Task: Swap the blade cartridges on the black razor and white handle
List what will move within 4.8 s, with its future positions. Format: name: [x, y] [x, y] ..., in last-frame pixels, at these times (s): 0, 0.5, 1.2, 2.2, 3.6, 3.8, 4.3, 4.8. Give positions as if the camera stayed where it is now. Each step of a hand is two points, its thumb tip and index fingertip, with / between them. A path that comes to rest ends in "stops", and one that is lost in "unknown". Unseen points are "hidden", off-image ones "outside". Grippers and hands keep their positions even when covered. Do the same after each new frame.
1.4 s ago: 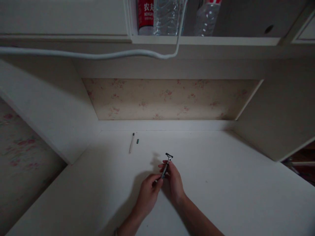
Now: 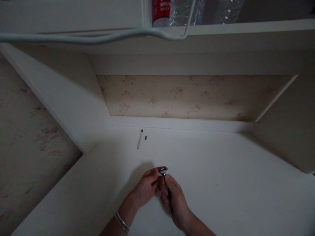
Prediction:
black razor handle: [167, 190] [167, 187] [171, 157] [168, 148] stops
white toothbrush: [140, 140] [140, 140] [140, 140] [140, 140] [140, 140] [140, 140] [139, 138] [137, 152]
green-black blade cartridge: [162, 169] [154, 161] [157, 164] [159, 167] [159, 171] [155, 168] [151, 164] [150, 161]
left hand: [158, 170]/[164, 169] [151, 164]/[156, 162] [158, 170]/[157, 161] [162, 173]/[158, 163] [154, 168]/[156, 169] [151, 165]/[153, 166] [145, 162]/[148, 161] [145, 161]/[148, 161]
right hand: [167, 175]/[165, 187] [169, 173]/[162, 181] [169, 154]/[169, 154] [167, 144]/[170, 146] [158, 168]/[160, 174] [155, 158]/[156, 165] [140, 150]/[139, 144] [140, 156]/[140, 154]

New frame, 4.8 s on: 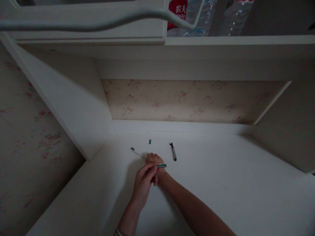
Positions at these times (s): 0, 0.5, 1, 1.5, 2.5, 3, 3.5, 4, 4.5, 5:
white toothbrush: [143, 157] [176, 166] [163, 187] [163, 187] [166, 183] [166, 183] [163, 188] [162, 188] [167, 183] [164, 186]
right hand: [147, 161]/[147, 159] [176, 176]/[173, 175] [166, 197]/[161, 200] [165, 196]/[160, 198] [167, 192]/[162, 194] [167, 192]/[162, 196] [165, 195]/[159, 199] [165, 196]/[160, 202] [167, 191]/[163, 195] [166, 192]/[162, 196]

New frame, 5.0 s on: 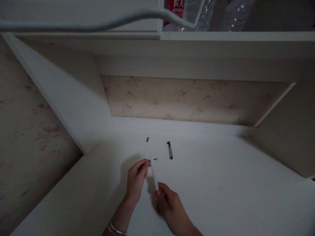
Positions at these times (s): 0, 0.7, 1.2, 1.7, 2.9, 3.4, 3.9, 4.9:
white toothbrush: [156, 182] [159, 178] [153, 183] [155, 182] [157, 179] [184, 159] [202, 152] [203, 153]
green-black blade cartridge: [153, 161] [151, 160] [152, 160] hidden [151, 160] [154, 160] [157, 162] [161, 168]
right hand: [157, 188]/[153, 192] [159, 187]/[155, 189] [157, 190]/[153, 193] [157, 189]/[153, 192] [159, 187]/[155, 191] [186, 166]/[185, 162] [204, 157]/[203, 157] [165, 171]/[163, 171]

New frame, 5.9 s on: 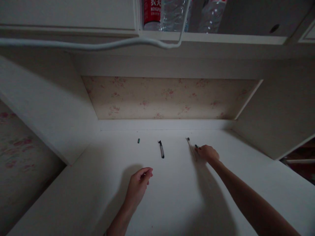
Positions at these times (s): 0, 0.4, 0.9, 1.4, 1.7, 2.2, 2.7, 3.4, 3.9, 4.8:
black razor handle: [161, 149] [161, 149] [162, 147] [157, 147] [159, 161] [163, 174] [163, 172] [167, 178] [165, 183] [165, 186]
green-black blade cartridge: [139, 140] [139, 140] [139, 140] [139, 140] [139, 140] [139, 140] [139, 141] [145, 153] [151, 163] [155, 166]
left hand: [152, 170]/[153, 170] [153, 171]/[154, 170] [152, 170]/[153, 170] [150, 169]/[151, 169] [146, 164]/[147, 164] [136, 145]/[138, 140] [139, 144]/[141, 139] [141, 154]/[143, 150] [146, 165]/[149, 160] [152, 171]/[154, 163]
right hand: [197, 149]/[201, 151] [196, 147]/[195, 146] [161, 148]/[164, 148] [159, 148]/[158, 149] [158, 156]/[157, 156] [160, 165]/[157, 167] [160, 164]/[157, 167] [165, 166]/[161, 168] [165, 170]/[158, 178] [161, 173]/[157, 183]

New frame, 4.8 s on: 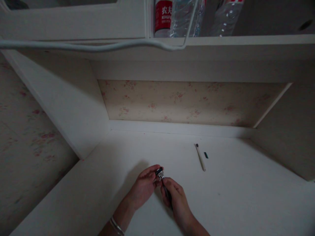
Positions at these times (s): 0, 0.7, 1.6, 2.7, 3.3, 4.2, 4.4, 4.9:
black razor handle: [167, 193] [167, 193] [167, 193] [167, 195] [169, 200] [165, 194] [165, 195] [169, 198]
green-black blade cartridge: [159, 170] [159, 171] [159, 172] [159, 173] [158, 177] [160, 176] [159, 176] [159, 180]
left hand: [155, 174]/[158, 167] [156, 176]/[159, 168] [156, 177]/[159, 168] [155, 179]/[159, 170] [154, 181]/[158, 175] [155, 183]/[158, 174] [154, 182]/[157, 174] [154, 185]/[158, 177]

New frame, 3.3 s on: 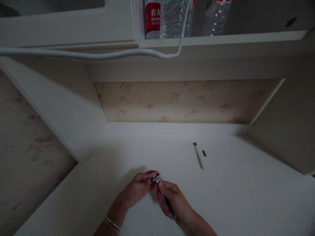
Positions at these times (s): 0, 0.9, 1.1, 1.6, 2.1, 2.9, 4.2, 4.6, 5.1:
black razor handle: [165, 199] [162, 194] [162, 194] [166, 198] [166, 196] [165, 199] [165, 194] [164, 196] [164, 199]
left hand: [151, 182]/[155, 175] [151, 183]/[155, 174] [151, 182]/[154, 174] [151, 185]/[155, 177] [153, 184]/[158, 178] [154, 188]/[158, 188] [153, 178]/[157, 172] [153, 181]/[157, 174] [152, 185]/[157, 180]

